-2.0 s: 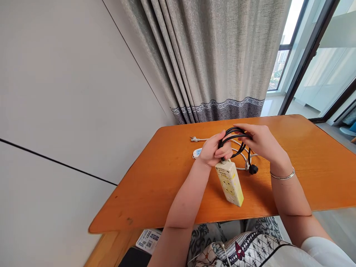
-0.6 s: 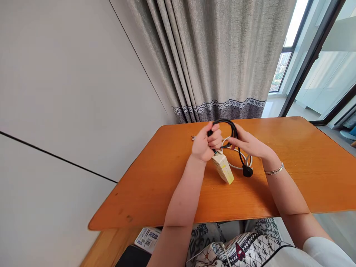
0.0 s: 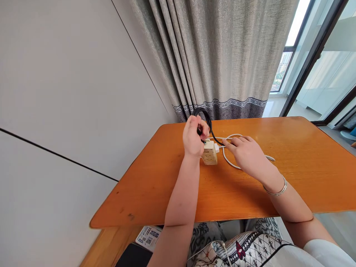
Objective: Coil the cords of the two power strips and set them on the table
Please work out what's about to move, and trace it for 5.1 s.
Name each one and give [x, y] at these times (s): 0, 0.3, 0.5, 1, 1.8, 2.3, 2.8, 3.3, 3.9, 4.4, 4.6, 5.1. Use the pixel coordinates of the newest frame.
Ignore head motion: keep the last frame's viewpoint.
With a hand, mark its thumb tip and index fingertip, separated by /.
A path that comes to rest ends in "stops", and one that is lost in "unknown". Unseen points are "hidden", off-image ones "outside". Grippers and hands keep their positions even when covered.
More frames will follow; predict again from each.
yellow power strip with black cord: [210, 153] [216, 163] [224, 166] [225, 168] [222, 169] [212, 154] [221, 142] [242, 130] [239, 128] [239, 127] [249, 122] [289, 129]
left hand: [196, 110]/[198, 125] [231, 125]/[227, 134] [235, 130]/[235, 145] [234, 138]/[234, 140] [239, 134]/[239, 133] [198, 108]/[197, 126] [193, 110]/[191, 120] [215, 116]/[213, 127] [225, 121]/[229, 125] [220, 120]/[228, 121] [217, 120]/[225, 119] [224, 122]/[226, 123]
right hand: [234, 148]/[222, 141] [230, 147]/[217, 146] [231, 144]/[230, 121] [232, 137]/[231, 120] [234, 130]/[235, 124] [213, 170]/[211, 149] [231, 148]/[227, 137] [247, 126]/[269, 99] [235, 127]/[240, 117] [236, 124]/[240, 119] [247, 118]/[250, 115] [289, 126]/[293, 127]

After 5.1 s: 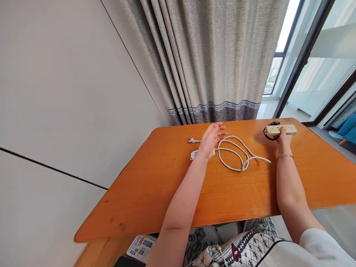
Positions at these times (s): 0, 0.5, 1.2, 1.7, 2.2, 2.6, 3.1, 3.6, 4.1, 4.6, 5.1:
white power strip with blue sockets and white cord: [196, 155] [196, 155] [196, 155] [196, 155] [200, 154] [209, 150] [199, 146] [223, 165] [225, 169] [215, 146] [212, 145]
left hand: [219, 124]/[221, 125] [223, 127]/[224, 127] [225, 129]/[226, 129] [212, 127]/[214, 128] [224, 149]/[226, 150] [204, 125]/[206, 127] [199, 122]/[201, 123] [232, 132]/[232, 140] [229, 130]/[225, 143] [167, 117]/[173, 122] [171, 114]/[180, 121]

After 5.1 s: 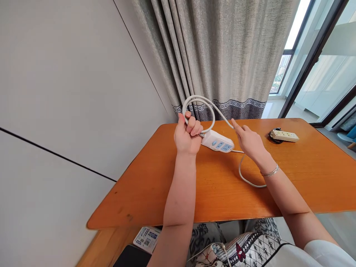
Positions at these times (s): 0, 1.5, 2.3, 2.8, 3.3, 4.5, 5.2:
white power strip with blue sockets and white cord: [217, 142] hidden [231, 166] [221, 150] [211, 143] [235, 166] [219, 146]
left hand: [178, 111]/[187, 117] [223, 127]/[221, 131] [206, 114]/[213, 130] [179, 109]/[191, 120] [194, 110]/[198, 121] [236, 128]/[238, 142] [180, 113]/[191, 119]
right hand: [238, 133]/[232, 120] [235, 146]/[232, 143] [240, 129]/[231, 120] [233, 141]/[225, 132] [234, 145]/[234, 148] [250, 124]/[248, 124] [237, 142]/[232, 126]

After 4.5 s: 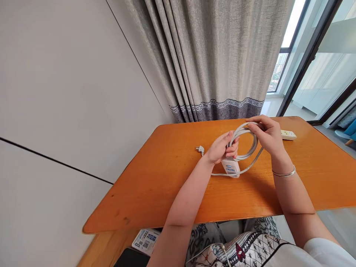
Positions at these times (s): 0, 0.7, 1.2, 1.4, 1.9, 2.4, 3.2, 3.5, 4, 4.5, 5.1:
white power strip with blue sockets and white cord: [231, 167] [216, 146] [212, 141] [217, 139] [221, 150] [223, 167] [227, 156] [229, 153] [229, 154] [229, 155] [228, 157]
left hand: [233, 127]/[235, 142] [175, 114]/[187, 120] [179, 115]/[191, 122] [196, 118]/[201, 126] [221, 122]/[221, 129] [240, 137]/[238, 147] [190, 114]/[203, 125] [200, 116]/[214, 128] [199, 116]/[213, 127] [208, 116]/[220, 129] [218, 120]/[227, 122]
right hand: [247, 124]/[245, 123] [234, 142]/[229, 126] [224, 155]/[219, 138] [219, 163]/[210, 142] [224, 170]/[210, 165] [241, 138]/[238, 129] [230, 133]/[224, 139] [232, 128]/[229, 135] [232, 129]/[228, 133] [232, 127]/[232, 134] [234, 126]/[233, 134]

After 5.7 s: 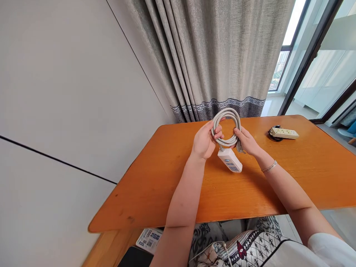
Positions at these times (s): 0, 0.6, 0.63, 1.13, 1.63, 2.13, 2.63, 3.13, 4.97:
white power strip with blue sockets and white cord: [230, 160] [227, 157] [226, 155] [226, 145] [252, 126] [248, 128] [248, 125] [242, 125] [304, 154]
left hand: [213, 121]/[223, 120] [214, 116]/[222, 120] [214, 116]/[222, 120] [225, 139]/[226, 137] [228, 124]/[228, 124] [228, 132]/[217, 122] [231, 130]/[221, 118] [219, 120]/[218, 124] [239, 158]/[239, 152]
right hand: [233, 128]/[234, 134] [236, 124]/[237, 131] [237, 124]/[238, 130] [247, 118]/[247, 124] [237, 125]/[237, 128] [238, 130]/[232, 132] [235, 135]/[235, 134] [237, 129]/[238, 135] [302, 148]/[305, 149]

